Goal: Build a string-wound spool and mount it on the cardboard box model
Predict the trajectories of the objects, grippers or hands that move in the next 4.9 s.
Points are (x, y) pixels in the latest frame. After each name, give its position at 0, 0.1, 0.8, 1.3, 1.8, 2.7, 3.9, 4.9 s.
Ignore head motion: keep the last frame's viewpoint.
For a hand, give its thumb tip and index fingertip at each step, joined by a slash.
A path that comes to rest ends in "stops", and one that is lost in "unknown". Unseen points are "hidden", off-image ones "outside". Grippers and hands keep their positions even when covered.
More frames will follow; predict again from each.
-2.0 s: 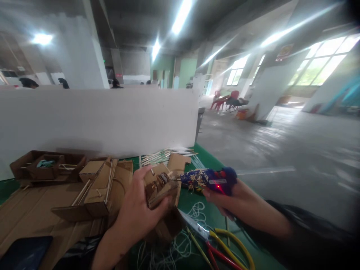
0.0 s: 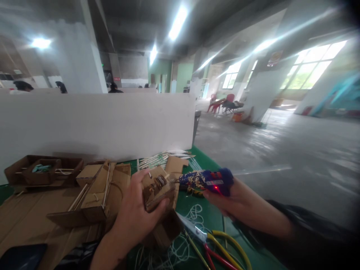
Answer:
blue hot glue gun: (209, 181) (210, 182) (213, 185) (207, 182) (205, 181) (204, 182) (235, 199) (222, 159)
right hand: (201, 190)/(206, 196) (202, 191)/(208, 197) (205, 195)/(212, 201) (200, 192)/(205, 196) (198, 191)/(204, 197) (197, 193)/(201, 196) (222, 207)/(228, 211) (219, 164)/(222, 166)

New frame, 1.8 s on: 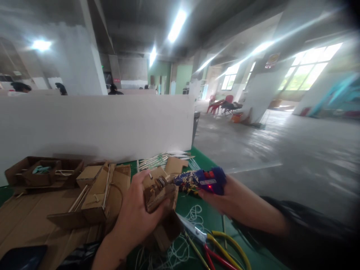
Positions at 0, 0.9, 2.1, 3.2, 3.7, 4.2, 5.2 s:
blue hot glue gun: (203, 181) (202, 182) (232, 198) (220, 159) (220, 162) (219, 166) (219, 166)
right hand: (196, 191)/(202, 196) (195, 192)/(199, 195) (220, 206)/(225, 210) (217, 164)/(221, 166) unknown

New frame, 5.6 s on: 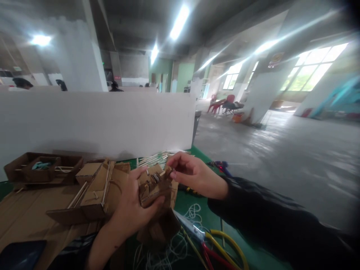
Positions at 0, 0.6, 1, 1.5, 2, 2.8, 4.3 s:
left hand: (158, 194)/(146, 168) (158, 196)/(150, 170) (157, 184)/(155, 169) (156, 183)/(157, 172) (154, 184)/(157, 175) (153, 185)/(157, 177) (154, 185)/(155, 171)
right hand: (169, 175)/(168, 167) (169, 177)/(167, 168) (169, 177)/(166, 169) (167, 179)/(162, 170) (165, 180)/(160, 173) (165, 181)/(158, 174) (168, 181)/(164, 172)

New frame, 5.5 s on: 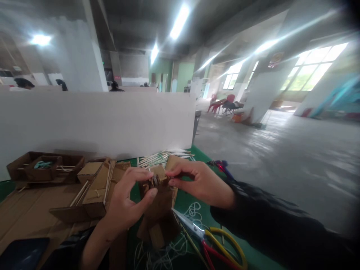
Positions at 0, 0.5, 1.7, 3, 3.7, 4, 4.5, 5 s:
left hand: (150, 187)/(153, 177) (147, 188)/(148, 180) (149, 188)/(151, 181) (150, 189)/(153, 178) (157, 193)/(150, 173) (156, 194)/(148, 171) (156, 194)/(148, 173) (154, 191)/(146, 170)
right hand: (168, 182)/(167, 180) (166, 181)/(166, 178) (168, 181)/(164, 180) (167, 184)/(164, 179) (170, 182)/(168, 182) (167, 184)/(164, 182) (167, 184)/(169, 188) (171, 178)/(166, 174)

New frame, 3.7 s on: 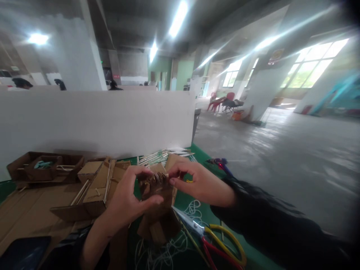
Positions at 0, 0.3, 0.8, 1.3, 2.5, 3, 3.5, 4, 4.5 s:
cardboard box model with spool: (157, 197) (155, 194) (152, 194) (153, 193) (166, 202) (164, 199) (163, 200) (159, 200) (154, 197)
left hand: (156, 190)/(149, 172) (156, 192)/(147, 169) (156, 192)/(148, 171) (154, 189)/(145, 169) (154, 203)/(159, 181) (155, 203)/(157, 180) (152, 204)/(157, 180) (150, 203)/(156, 177) (152, 202)/(152, 176)
right hand: (169, 180)/(167, 180) (167, 182)/(163, 180) (166, 182)/(169, 186) (170, 175)/(165, 172) (188, 196)/(182, 194) (183, 197)/(176, 198) (181, 197)/(174, 197) (176, 196)/(172, 196) (174, 194)/(168, 193)

